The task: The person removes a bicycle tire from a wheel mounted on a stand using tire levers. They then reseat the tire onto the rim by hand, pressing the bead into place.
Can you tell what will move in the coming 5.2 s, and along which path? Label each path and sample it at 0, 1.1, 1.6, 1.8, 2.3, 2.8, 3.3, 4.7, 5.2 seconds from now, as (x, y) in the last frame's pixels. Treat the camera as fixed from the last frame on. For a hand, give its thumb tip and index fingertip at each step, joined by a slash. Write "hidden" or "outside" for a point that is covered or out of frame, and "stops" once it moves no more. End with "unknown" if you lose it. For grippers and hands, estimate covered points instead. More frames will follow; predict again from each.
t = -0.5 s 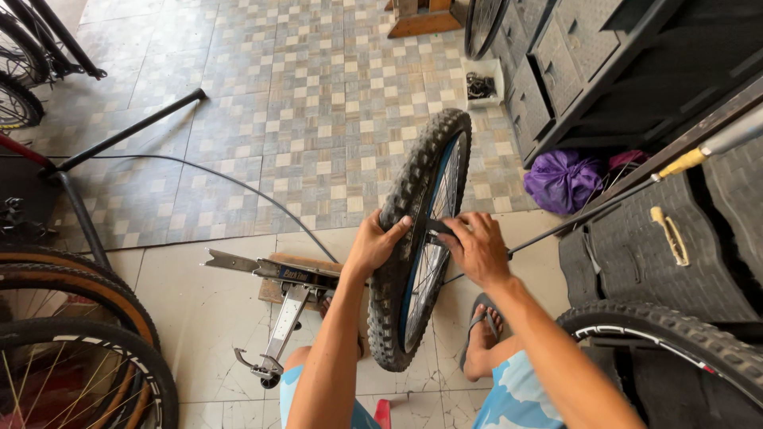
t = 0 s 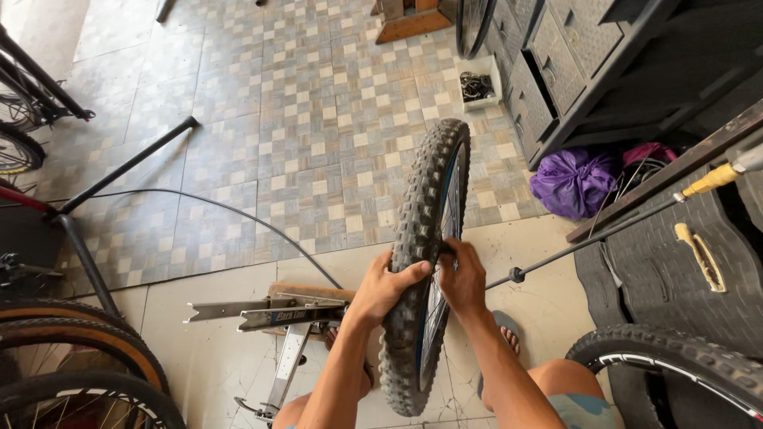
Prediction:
bicycle wheel with knobby black tire: (427, 265) (361, 278) (344, 289) (353, 268) (363, 271) (395, 286) (394, 286) (431, 318) (433, 315)
black tire lever: (446, 249) hidden hidden hidden (458, 391) (456, 307) outside hidden hidden
left hand: (422, 265)/(414, 258) (335, 326)/(324, 302) (328, 322)/(312, 308) (328, 320)/(311, 300) (354, 266)/(340, 252) (387, 246)/(354, 230) (368, 227)/(355, 229) (417, 332)/(382, 276) (429, 308)/(396, 278)
right hand: (440, 251)/(445, 239) (421, 209)/(434, 221) (434, 324)/(449, 328) (442, 327)/(446, 327) (448, 407)/(450, 386) (467, 315)/(476, 295) outside (455, 322)/(481, 260) (446, 317)/(470, 268)

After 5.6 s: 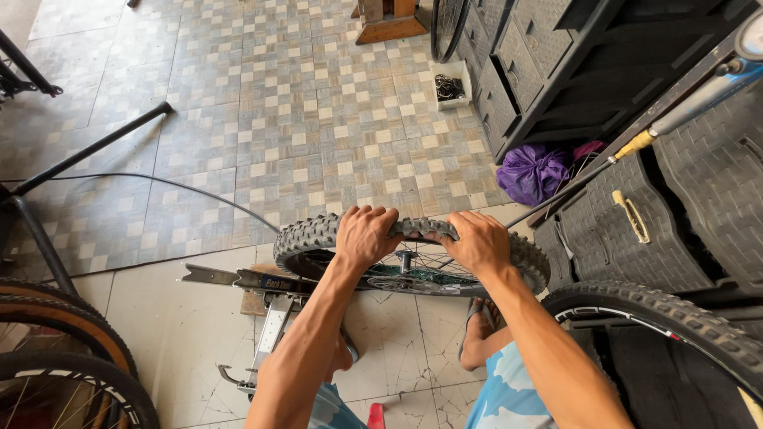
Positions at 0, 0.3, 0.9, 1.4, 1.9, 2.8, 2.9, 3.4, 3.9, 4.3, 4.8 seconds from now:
bicycle wheel with knobby black tire: (409, 256) (410, 254) (414, 257) (399, 251) (401, 239) (382, 253) (382, 254) (375, 252) (365, 228) (411, 225) (418, 239)
left hand: (406, 236)/(388, 227) (409, 229)/(390, 223) (421, 223)/(394, 222) (390, 231)/(366, 212) (316, 225)/(295, 175) (401, 255)/(392, 211) (403, 250)/(390, 215) (390, 236)/(374, 217) (315, 200)/(302, 168) (331, 244)/(302, 197) (386, 238)/(364, 218)
right hand: (426, 238)/(449, 226) (429, 228)/(452, 223) (428, 223)/(456, 221) (496, 261)/(522, 218) (424, 235)/(449, 191) (414, 255)/(431, 220) (413, 254)/(429, 220) (417, 259)/(434, 202) (445, 215)/(467, 172) (415, 214)/(409, 169) (406, 241)/(409, 189)

